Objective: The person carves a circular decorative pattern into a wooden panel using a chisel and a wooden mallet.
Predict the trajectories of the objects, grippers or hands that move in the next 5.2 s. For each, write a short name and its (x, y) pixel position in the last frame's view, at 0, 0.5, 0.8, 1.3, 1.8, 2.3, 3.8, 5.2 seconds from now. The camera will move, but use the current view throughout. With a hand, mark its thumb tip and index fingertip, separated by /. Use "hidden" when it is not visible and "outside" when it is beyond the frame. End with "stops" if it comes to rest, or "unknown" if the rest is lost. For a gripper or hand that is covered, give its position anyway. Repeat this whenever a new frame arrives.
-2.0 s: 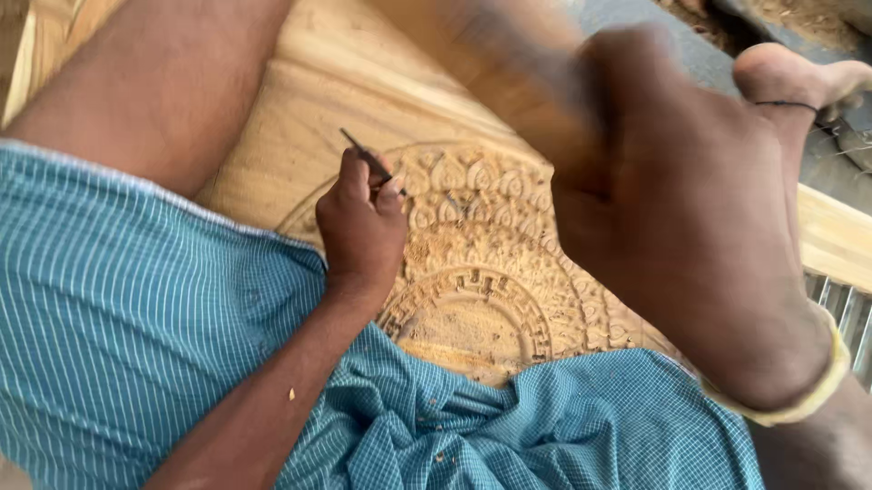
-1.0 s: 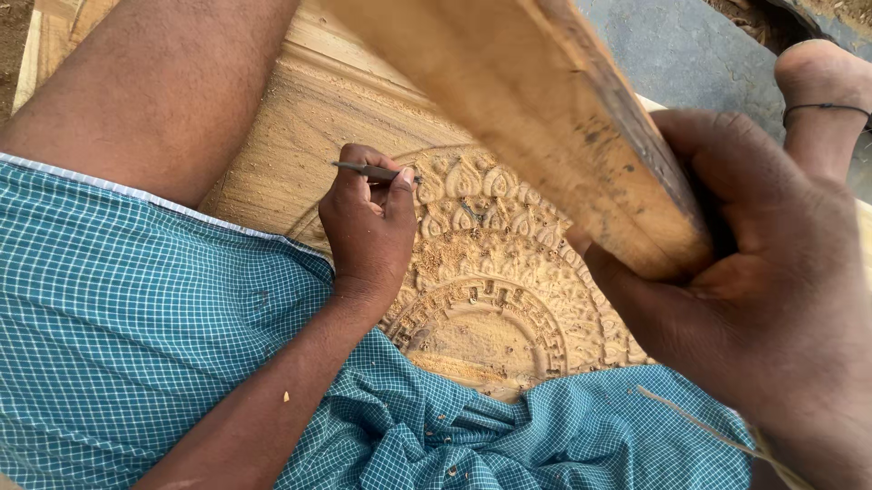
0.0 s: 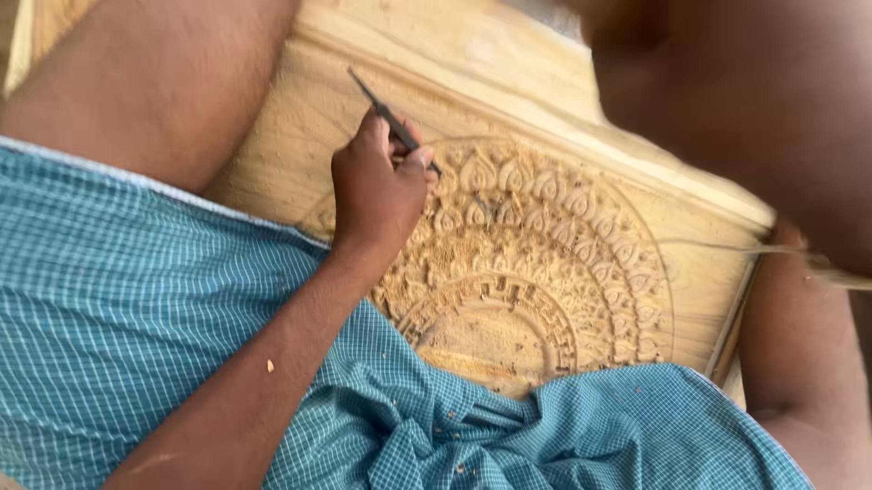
thin dark metal chisel: (395, 124) (418, 132) (433, 127) (463, 133) (461, 97) (477, 156) (520, 114) (462, 108)
long wooden block mallet: (518, 53) (527, 56) (547, 59) (585, 114) (706, 159) (598, 179) (647, 150) (600, 73)
left hand: (425, 151)/(414, 137) (442, 155)/(433, 138) (447, 162)/(442, 147) (457, 165)/(460, 154) (476, 154)/(468, 137) (459, 181)/(470, 167) (481, 146)/(506, 124) (454, 140)/(455, 125)
right hand: (609, 39)/(596, 60) (613, 62)/(598, 46) (633, 107)/(638, 80) (633, 154)/(648, 82) (653, 220)/(691, 196) (634, 240)/(651, 201) (674, 219)/(765, 109) (680, 132)/(669, 69)

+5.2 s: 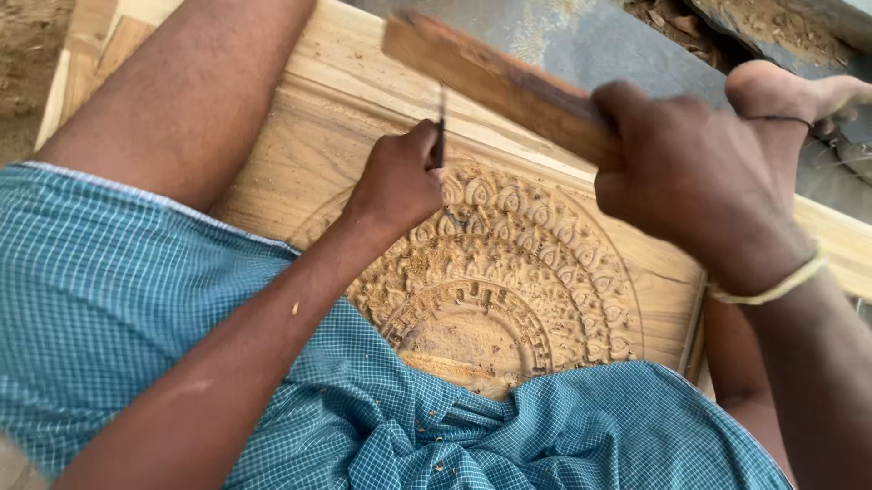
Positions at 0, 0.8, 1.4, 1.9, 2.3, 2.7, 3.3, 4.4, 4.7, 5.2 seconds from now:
thin dark metal chisel: (440, 142) (402, 133) (421, 155) (425, 149) (429, 146) (429, 136) (448, 129) (421, 76) (335, 87) (359, 159)
long wooden block mallet: (559, 113) (625, 117) (583, 99) (522, 76) (527, 87) (586, 35) (662, 51) (676, 175) (585, 281) (555, 249)
left hand: (434, 171)/(434, 157) (432, 155)/(414, 142) (434, 166)/(426, 151) (441, 167)/(433, 150) (444, 157)/(432, 137) (446, 160)/(435, 139) (445, 168)/(446, 147) (437, 104)/(431, 91) (349, 136)/(338, 118) (355, 180)/(360, 164)
right hand: (632, 166)/(619, 110) (620, 189)/(645, 121) (591, 159)/(613, 49) (585, 120)/(556, 40) (608, 97)/(599, 86) (608, 82)/(596, 64) (611, 84)/(616, 78) (613, 259)/(645, 246) (548, 340)/(572, 334) (521, 328)/(548, 322)

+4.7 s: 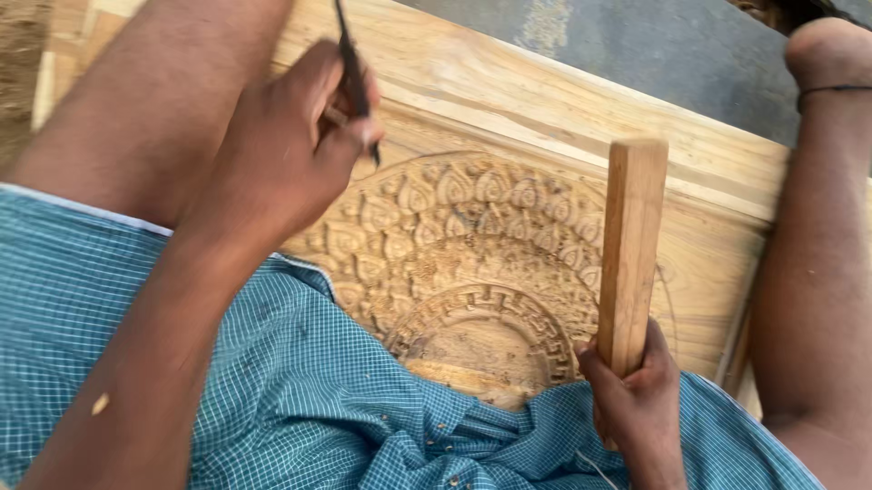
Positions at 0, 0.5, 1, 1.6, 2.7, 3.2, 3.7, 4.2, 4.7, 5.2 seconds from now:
thin dark metal chisel: (354, 76) (382, 153) (394, 159) (381, 139) (346, 162) (331, 172) (303, 178) (316, 199) (303, 170) (310, 162)
long wooden block mallet: (628, 279) (595, 245) (581, 183) (521, 120) (444, 115) (393, 145) (516, 88) (400, 134) (317, 79) (391, 34)
left hand: (371, 129)/(359, 111) (379, 175)/(384, 157) (378, 179)/(393, 167) (354, 186)/(369, 168) (357, 176)/(341, 160) (347, 187)/(336, 181) (335, 178)/(316, 174) (336, 185)/(324, 180) (341, 177)/(322, 169) (347, 179)/(330, 165)
right hand: (586, 342)/(613, 336) (557, 330)/(587, 324) (581, 238)/(605, 174) (563, 183)/(573, 133) (542, 151)/(540, 120) (481, 170)/(454, 122) (510, 236)/(563, 196) (446, 147)/(448, 98) (434, 98)/(412, 52) (439, 91)/(414, 31)

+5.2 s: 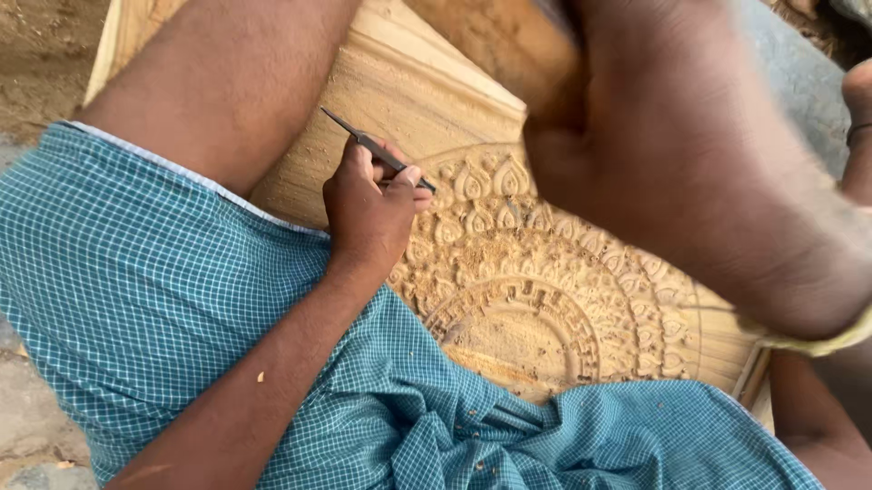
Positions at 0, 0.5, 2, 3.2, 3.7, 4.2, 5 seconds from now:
thin dark metal chisel: (379, 151) (406, 150) (461, 143) (478, 158) (447, 134) (458, 135) outside
long wooden block mallet: (518, 48) (545, 53) (694, 233) (795, 200) (680, 193) (713, 133) (663, 403)
left hand: (412, 170)/(397, 156) (425, 173)/(412, 159) (449, 169)/(445, 156) (452, 182)/(451, 167) (442, 159)/(434, 139) (443, 167)/(442, 138) (455, 315)/(430, 307)
right hand: (554, 105)/(540, 46) (612, 118)/(626, 107) (632, 315)/(666, 307) (672, 251)/(722, 233) (635, 277)/(691, 242) (670, 197)/(719, 160) (625, 425)/(624, 403)

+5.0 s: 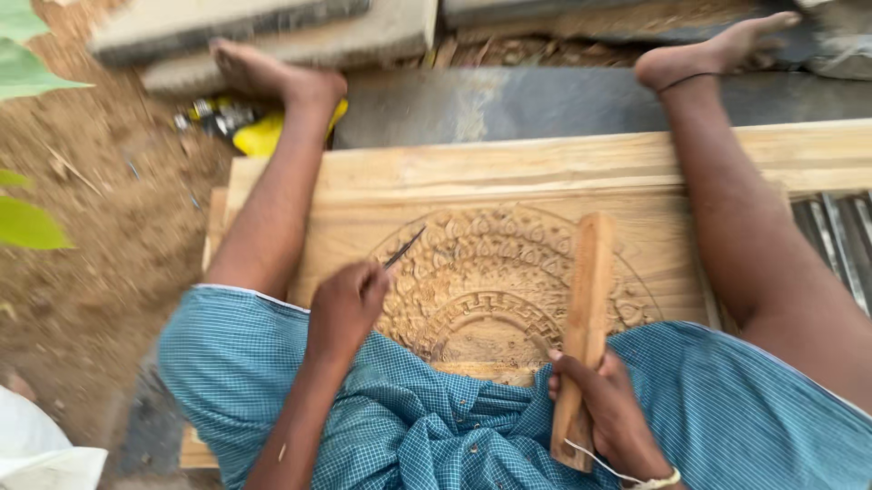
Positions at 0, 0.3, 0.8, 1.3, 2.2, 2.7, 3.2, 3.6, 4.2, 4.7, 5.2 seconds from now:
thin dark metal chisel: (396, 255) (468, 256) (468, 256) (442, 151) (204, 113) (220, 151) (241, 137) (273, 121) (291, 117) (297, 107) (303, 96)
long wooden block mallet: (583, 340) (610, 370) (649, 356) (628, 325) (610, 301) (581, 310) (571, 326) (556, 307) (563, 329) (560, 329) (534, 296)
left hand: (388, 276)/(381, 281) (391, 371)/(372, 336) (387, 340)/(368, 332) (434, 233)/(436, 217) (314, 203)/(277, 193) (311, 214)/(288, 209) (303, 204)/(292, 204) (316, 197)/(308, 195) (316, 201)/(308, 198) (317, 185)/(310, 183) (359, 194)/(361, 189)
right hand: (553, 358)/(563, 352) (578, 390)/(584, 384) (614, 380)/(625, 372) (585, 304)/(599, 312) (728, 126)/(728, 152) (806, 36)/(792, 76) (822, 35)/(811, 77) (684, 151)/(686, 164) (551, 336)/(583, 332) (536, 352)/(566, 337) (503, 319)/(534, 308)

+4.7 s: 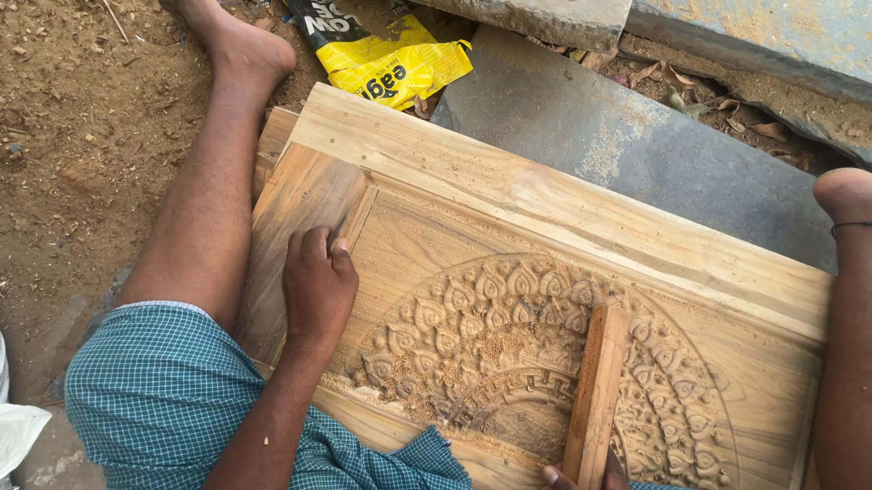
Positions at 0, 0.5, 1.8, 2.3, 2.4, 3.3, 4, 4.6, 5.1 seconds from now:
thin dark metal chisel: (361, 250) (392, 253) (437, 249) (435, 245) (431, 247) (397, 268) (376, 282) (387, 289) hidden
long wooden block mallet: (591, 425) (586, 418) (603, 227) (594, 194) (529, 235) (473, 245) (445, 244) (408, 241) (334, 254)
left hand: (341, 242)/(332, 234) (399, 273)/(403, 264) (426, 277)/(431, 261) (422, 284)/(424, 263) (419, 280)/(422, 256) (408, 277)/(398, 271) (393, 282)/(379, 288) (407, 296)/(399, 300) (400, 285)/(395, 290)
right hand: (562, 451)/(593, 430) (548, 446)/(581, 424) (576, 282)/(603, 244) (555, 235)/(586, 189) (596, 286)/(573, 246) (530, 270)/(521, 256) (518, 294)/(512, 248) (463, 321)/(492, 241) (406, 279)/(374, 222)

